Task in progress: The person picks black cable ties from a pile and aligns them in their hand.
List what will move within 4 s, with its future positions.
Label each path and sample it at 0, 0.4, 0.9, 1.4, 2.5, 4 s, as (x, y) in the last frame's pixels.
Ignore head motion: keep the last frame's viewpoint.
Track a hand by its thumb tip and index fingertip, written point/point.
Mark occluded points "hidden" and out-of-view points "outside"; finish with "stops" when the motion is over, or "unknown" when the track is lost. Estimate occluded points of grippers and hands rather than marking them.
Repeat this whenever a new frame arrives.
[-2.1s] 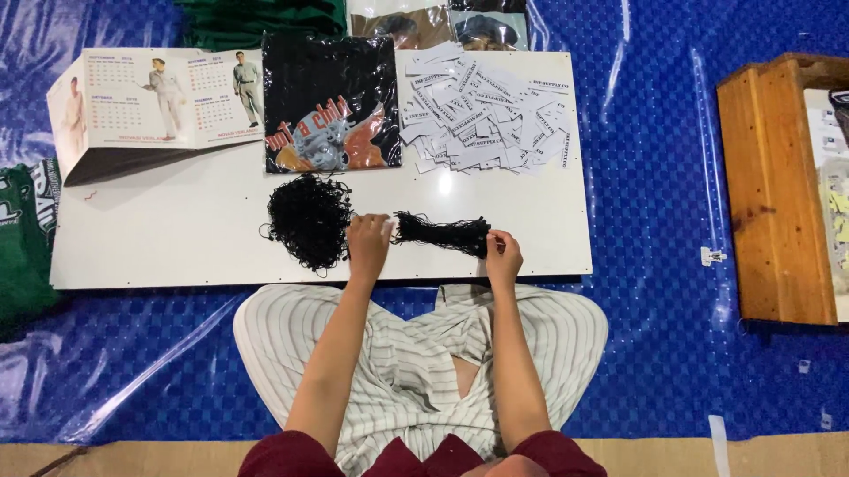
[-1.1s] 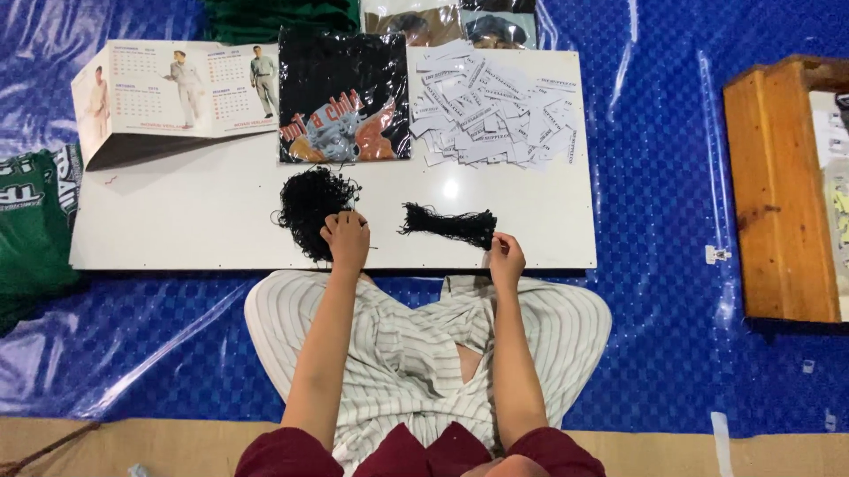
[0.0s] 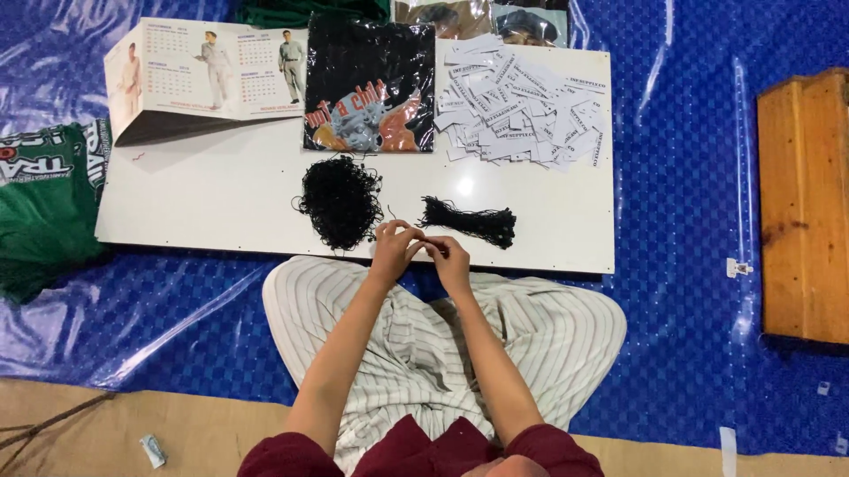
single black tie: (419, 238) (441, 228) (462, 230) (468, 222) hidden hidden
left hand: (426, 243)/(423, 238) (415, 231)/(416, 228) (421, 226)/(420, 223) (425, 215)/(424, 211) (380, 196)/(371, 196) (458, 270)/(459, 261)
right hand: (427, 242)/(427, 238) (474, 235)/(473, 235) (510, 234)/(510, 233) (512, 224)/(516, 224) (513, 232)/(522, 231) (457, 245)/(458, 244)

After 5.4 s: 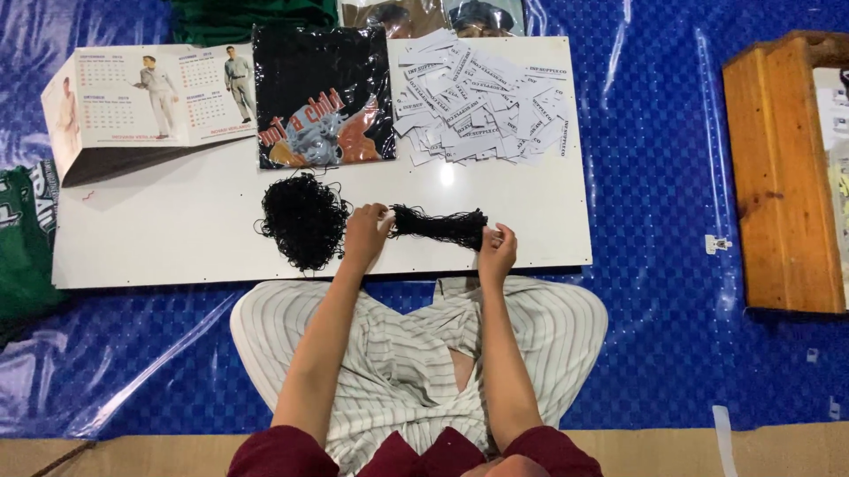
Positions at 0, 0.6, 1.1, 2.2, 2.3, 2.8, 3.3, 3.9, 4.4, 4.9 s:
left hand: (393, 219)/(385, 211) (353, 216)/(348, 211) (329, 227)/(282, 211) (296, 216)/(293, 209) (297, 236)/(280, 237) (328, 234)/(320, 222) (306, 234)/(278, 227) (329, 229)/(316, 222) (298, 228)/(289, 224) (294, 221)/(281, 213)

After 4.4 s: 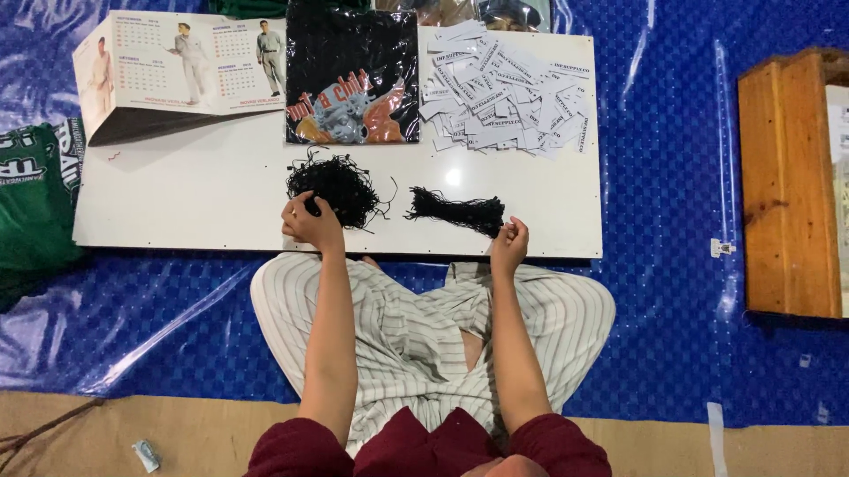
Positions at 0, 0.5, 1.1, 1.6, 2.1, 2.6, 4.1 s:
left hand: (319, 202)/(311, 197) (313, 196)/(302, 187) (299, 196)/(292, 196) (313, 200)/(303, 202) (308, 200)/(304, 202) (313, 200)/(305, 194) (278, 176)/(276, 176)

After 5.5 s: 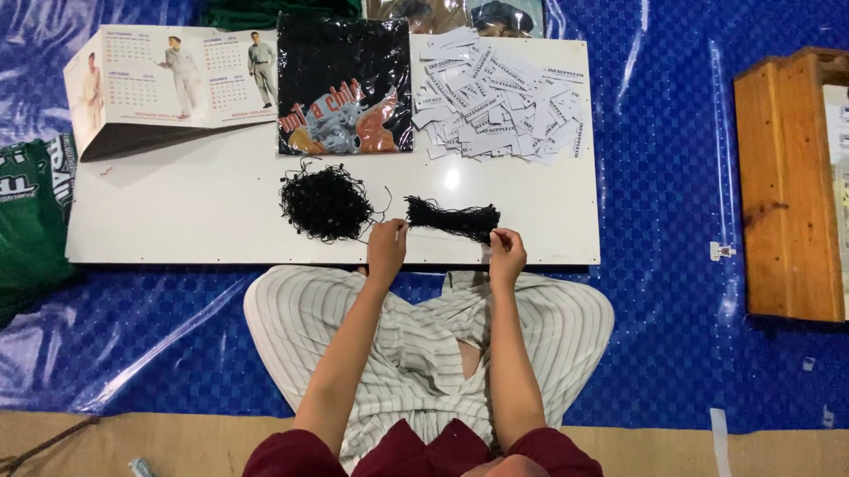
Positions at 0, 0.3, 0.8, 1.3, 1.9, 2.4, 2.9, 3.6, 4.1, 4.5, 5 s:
single black tie: hidden hidden hidden hidden (309, 196) (368, 223) (426, 257) (450, 225) (451, 218) hidden hidden
left hand: (405, 226)/(405, 225) (410, 216)/(407, 213) (388, 213)/(383, 204) (332, 230)/(331, 222) (294, 201)/(297, 195) (380, 225)/(383, 217) (428, 260)/(427, 253) (404, 222)/(404, 220) (410, 214)/(410, 211) (371, 204)/(368, 200) (332, 212)/(324, 209)
right hand: (495, 233)/(498, 231) (494, 220)/(497, 218) (511, 228)/(509, 221) (510, 231)/(509, 223) (508, 230)/(507, 223) (497, 234)/(495, 229) (432, 255)/(430, 253) (502, 228)/(499, 224) (496, 223)/(497, 221) (505, 225)/(506, 221) (504, 228)/(503, 222)

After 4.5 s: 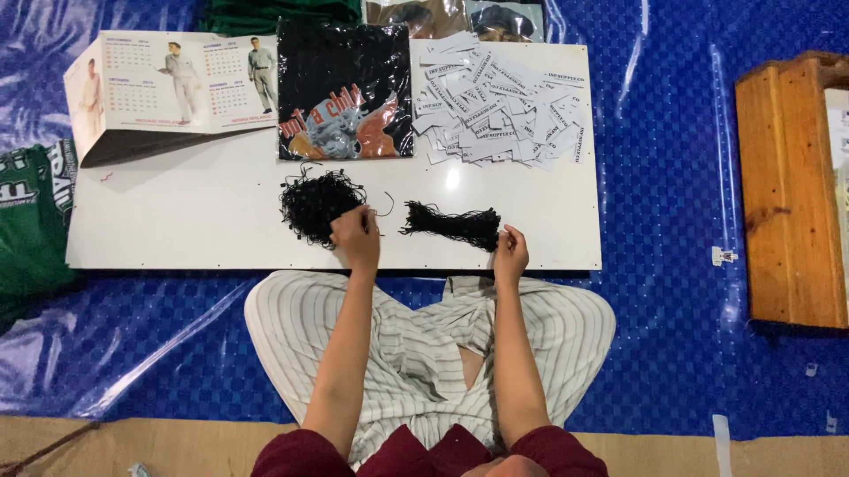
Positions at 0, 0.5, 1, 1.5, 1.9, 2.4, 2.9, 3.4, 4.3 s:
single black tie: hidden hidden hidden (304, 198) (394, 237) (414, 255) (416, 259) (435, 256) (456, 221)
left hand: (370, 211)/(367, 208) (332, 219)/(323, 216) (320, 213)/(317, 215) (305, 192)/(298, 203) (401, 244)/(398, 236) (431, 262)/(436, 253) (433, 264)/(433, 261) (427, 257)/(426, 255) (414, 217)/(411, 212)
right hand: (504, 232)/(505, 227) (504, 234)/(503, 228) (504, 235)/(503, 229) (503, 237)/(502, 229) (512, 240)/(511, 233) (436, 260)/(438, 251) (436, 261)/(434, 257) (455, 253)/(459, 249) (498, 230)/(504, 225)

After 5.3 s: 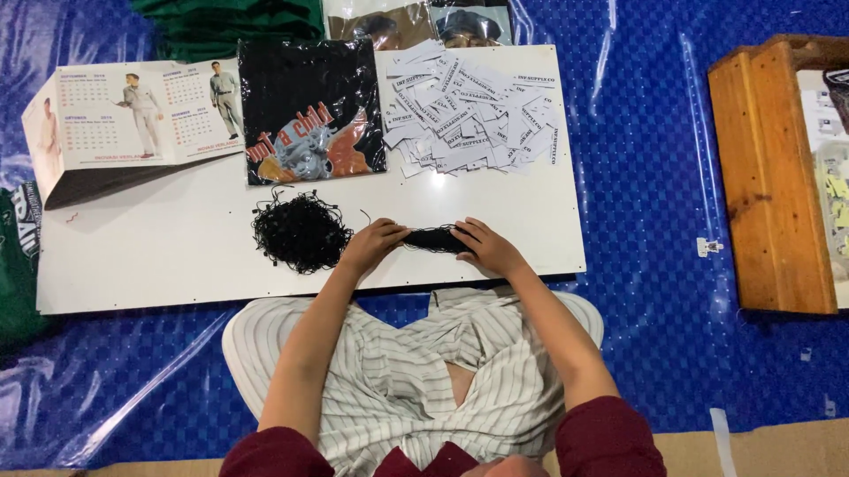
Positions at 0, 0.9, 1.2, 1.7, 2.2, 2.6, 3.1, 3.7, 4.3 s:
left hand: (403, 243)/(410, 231) (401, 253)/(407, 245) (405, 257)/(410, 243) (408, 260)/(411, 240) (404, 255)/(409, 244) stops

